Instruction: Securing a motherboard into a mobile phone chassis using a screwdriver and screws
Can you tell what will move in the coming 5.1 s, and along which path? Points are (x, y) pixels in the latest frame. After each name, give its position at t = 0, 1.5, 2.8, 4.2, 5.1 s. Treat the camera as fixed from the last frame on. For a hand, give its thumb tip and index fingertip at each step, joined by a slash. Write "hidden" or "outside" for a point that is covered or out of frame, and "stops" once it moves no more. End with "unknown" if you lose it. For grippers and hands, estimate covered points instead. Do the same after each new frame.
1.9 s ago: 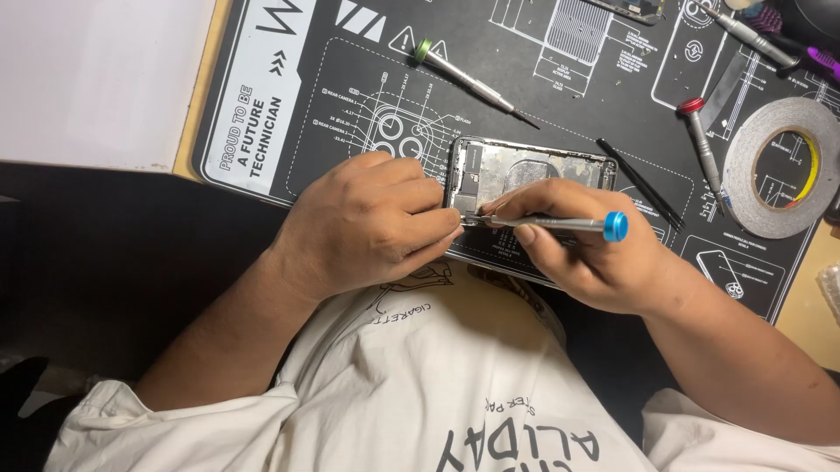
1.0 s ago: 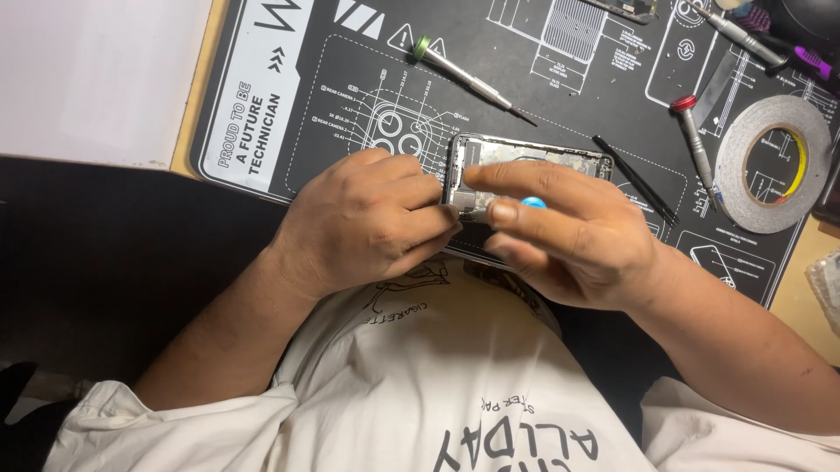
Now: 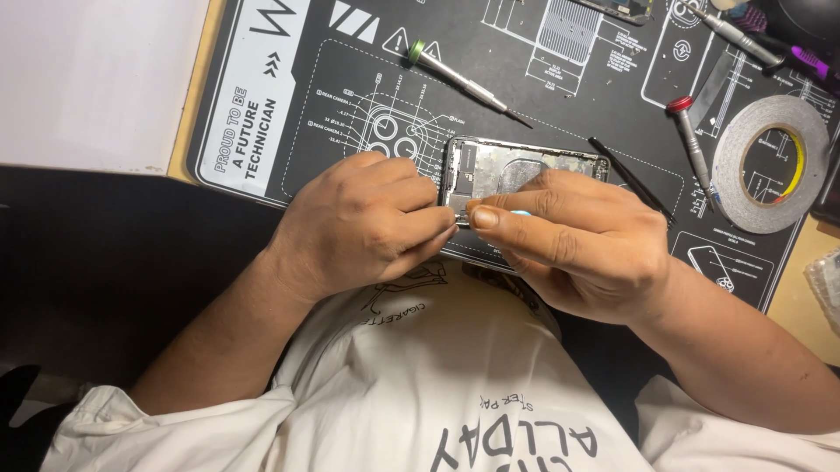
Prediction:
phone chassis: (522, 181) (529, 190) (540, 181) (523, 193) (523, 193)
blue-capped screwdriver: (517, 214) outside (754, 146) (749, 121) (749, 121)
red-capped screwdriver: (692, 151) (692, 151) hidden (689, 135) (816, 77)
left hand: (452, 216)/(413, 228) (476, 223)/(466, 170) (491, 216)/(473, 125) outside (546, 93)/(545, 103)
right hand: (497, 227)/(480, 216) (767, 64)/(757, 72) (667, 163)/(666, 115) (690, 154)/(700, 149) (819, 71)/(829, 72)

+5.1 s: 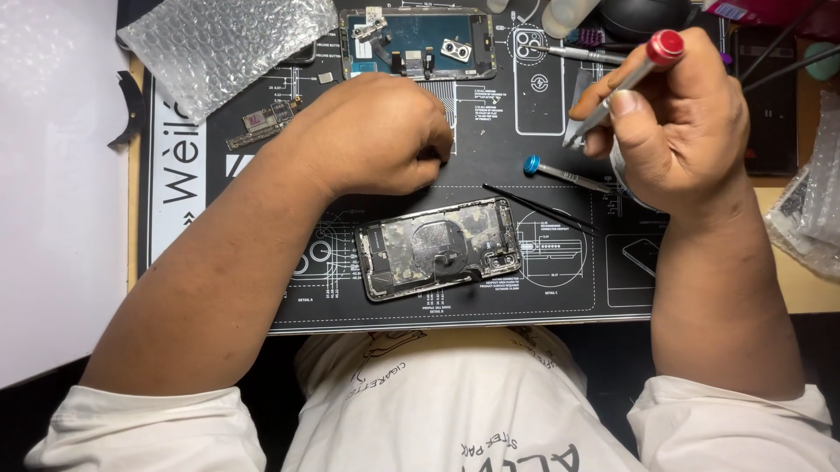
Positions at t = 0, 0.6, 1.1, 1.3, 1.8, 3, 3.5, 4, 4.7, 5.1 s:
red-capped screwdriver: (617, 92) (526, 142) (504, 154) (522, 143) (547, 124) (553, 116) (553, 117) (563, 110) (551, 122) (570, 97)
left hand: (424, 161)/(432, 165) (413, 158)/(421, 162) (412, 156)/(420, 160) (427, 173)/(437, 148) (447, 162)/(440, 160) (460, 148)/(455, 144) (461, 148)/(449, 143) (427, 143)/(443, 137) (419, 126)/(422, 128) (430, 131)/(436, 129)
right hand: (619, 85)/(632, 80) (495, 159)/(495, 136) (478, 170)/(475, 151) (492, 159)/(492, 144) (513, 138)/(521, 123) (517, 125)/(531, 117) (515, 124)/(526, 119) (524, 112)/(536, 111) (511, 130)/(528, 122) (542, 100)/(554, 102)

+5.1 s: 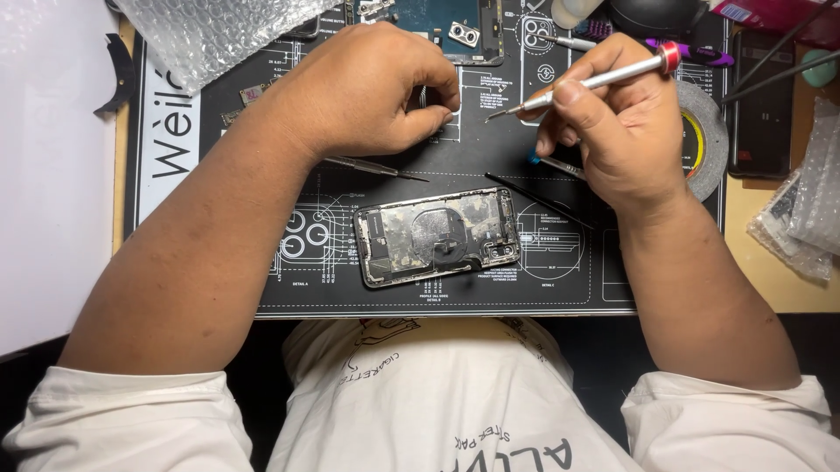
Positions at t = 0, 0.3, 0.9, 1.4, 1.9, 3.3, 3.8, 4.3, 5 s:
phone chassis: (436, 237) (436, 237) (436, 237) (436, 237) (436, 237) (436, 237) (436, 237) (446, 236) (463, 235)
red-capped screwdriver: (588, 84) (598, 89) (538, 119) (549, 112) (566, 111) (561, 114) (584, 115) (600, 176) (557, 263)
left hand: (440, 114)/(446, 113) (462, 126)/(464, 119) (416, 78)/(422, 76) (435, 110)/(440, 103) (465, 134)/(464, 126) (458, 130)/(454, 126) (436, 120)/(425, 121) (429, 295)/(420, 222) (457, 279)/(427, 209)
right hand: (558, 86)/(569, 89) (583, 79)/(582, 94) (502, 134)/(508, 124) (511, 122)/(519, 112) (526, 123)/(538, 102) (523, 124)/(534, 104) (546, 114)/(558, 93) (589, 178)/(604, 158) (554, 263)/(562, 261)

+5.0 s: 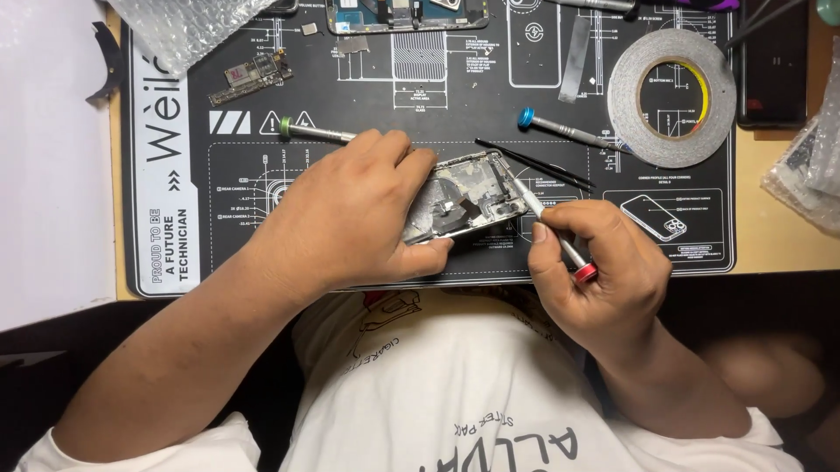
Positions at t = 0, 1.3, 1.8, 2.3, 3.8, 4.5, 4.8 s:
red-capped screwdriver: (546, 223) (537, 225) (514, 235) (524, 223) (516, 219) (512, 213) (515, 212)
left hand: (448, 247)/(415, 179) (468, 266)/(421, 204) (467, 266)/(419, 205) (463, 264)/(422, 200) (464, 266)/(425, 194) (463, 265)/(431, 183) (465, 267)/(431, 179)
right hand: (543, 223)/(551, 220) (528, 223)/(536, 226) (512, 233)/(519, 235) (521, 223)/(527, 228) (516, 221)/(529, 226) (513, 214)/(518, 210) (514, 212)/(519, 202)

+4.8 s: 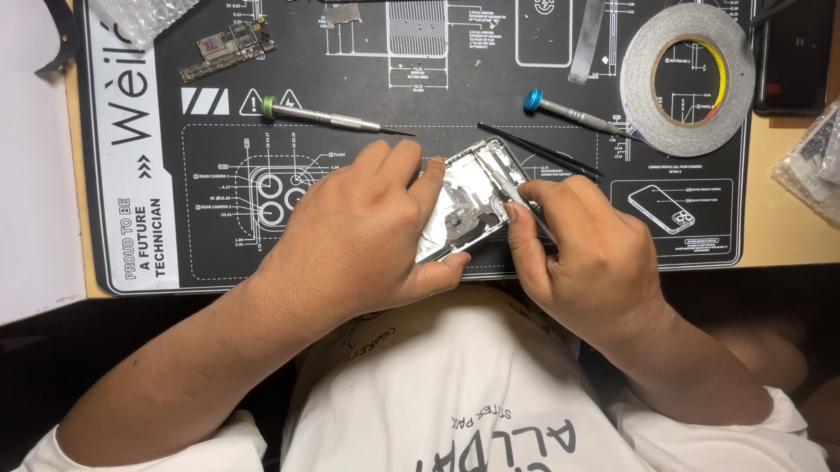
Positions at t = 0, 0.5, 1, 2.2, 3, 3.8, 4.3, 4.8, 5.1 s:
red-capped screwdriver: (521, 203) (551, 155) (487, 78) (520, 183) (522, 186) (518, 188) (540, 187) (544, 211) (541, 209)
left hand: (465, 261)/(429, 166) (458, 269)/(432, 177) (462, 269)/(432, 169) (415, 164)/(424, 161) (421, 170)/(424, 167) (420, 172)/(426, 167) (436, 191)/(422, 156) (473, 251)/(453, 161) (472, 251)/(451, 164)
right hand: (520, 203)/(525, 193) (541, 154)/(550, 156) (484, 81)/(482, 74) (515, 191)/(517, 181) (510, 191)/(516, 183) (512, 193)/(517, 184) (538, 193)/(550, 184) (543, 208)/(547, 208) (539, 204)/(543, 209)

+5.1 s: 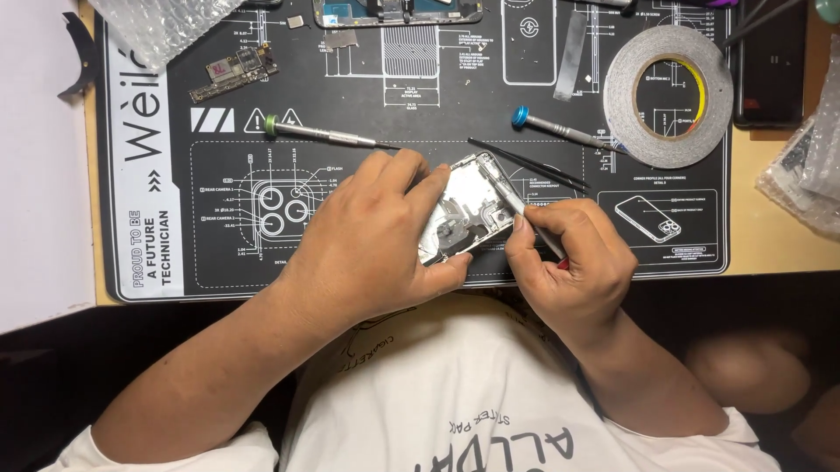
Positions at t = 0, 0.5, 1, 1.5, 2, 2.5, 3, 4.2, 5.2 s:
phone chassis: (448, 216) (446, 216) (445, 217) (445, 217) (445, 216) (446, 215) (445, 214) (427, 210) (413, 214)
red-capped screwdriver: (528, 219) (528, 217) (527, 217) (522, 218) (520, 215) (522, 213) (521, 211) (603, 187) (561, 24)
left hand: (463, 259)/(442, 177) (466, 262)/(443, 176) (466, 260)/(442, 176) (465, 259)/(444, 179) (463, 262)/(443, 173) (464, 260)/(441, 173) (466, 259)/(440, 175) (433, 253)/(436, 161) (393, 53)/(391, 57)
right hand: (526, 214)/(529, 219) (526, 212)/(529, 217) (526, 211)/(529, 215) (510, 219)/(533, 201) (519, 213)/(529, 218) (510, 212)/(524, 195) (515, 204)/(524, 213) (604, 193)/(614, 179) (544, 33)/(574, 45)

